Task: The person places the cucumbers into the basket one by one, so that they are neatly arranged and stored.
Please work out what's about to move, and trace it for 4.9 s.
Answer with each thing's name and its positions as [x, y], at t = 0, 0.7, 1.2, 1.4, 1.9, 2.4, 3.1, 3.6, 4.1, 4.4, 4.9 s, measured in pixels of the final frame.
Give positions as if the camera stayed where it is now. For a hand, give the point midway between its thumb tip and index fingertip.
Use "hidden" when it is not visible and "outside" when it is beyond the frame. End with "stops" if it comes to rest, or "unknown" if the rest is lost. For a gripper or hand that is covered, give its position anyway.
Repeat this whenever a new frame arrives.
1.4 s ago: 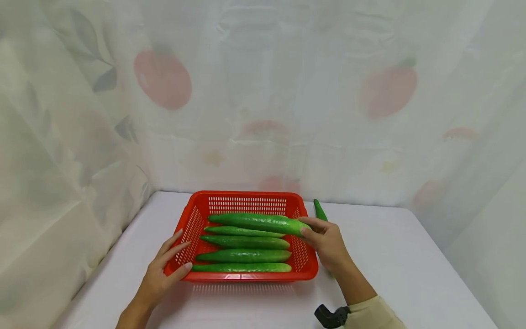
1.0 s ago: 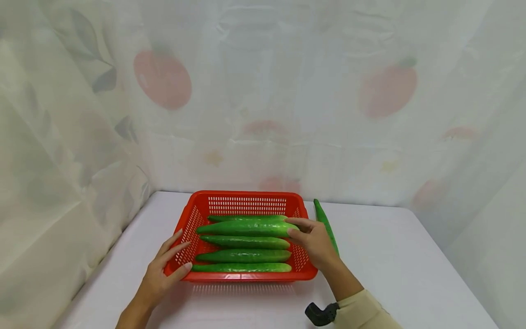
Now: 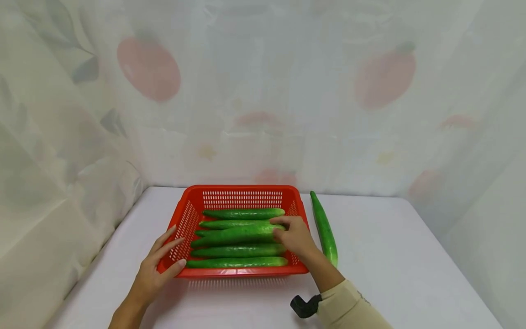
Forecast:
right hand: [265, 227] [264, 226] [279, 214] [288, 212] [313, 211] [334, 219] [342, 229] [337, 237] [334, 243] [327, 246] [326, 249]

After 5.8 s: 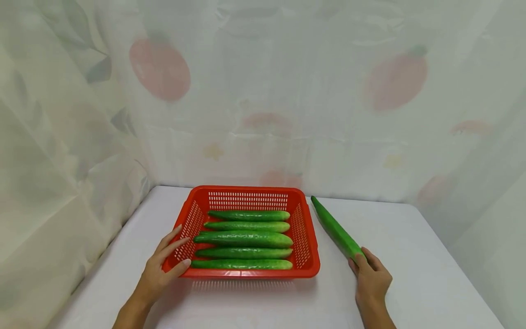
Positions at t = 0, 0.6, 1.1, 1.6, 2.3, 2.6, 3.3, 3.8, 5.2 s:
long green cucumber: [338, 232] [342, 220] [342, 212] [334, 205] [312, 199] [297, 198] [266, 204] [252, 212] [244, 225]
right hand: [355, 252] [363, 241] [366, 232] [363, 225] [348, 214] [334, 210] [301, 206] [283, 210] [271, 214]

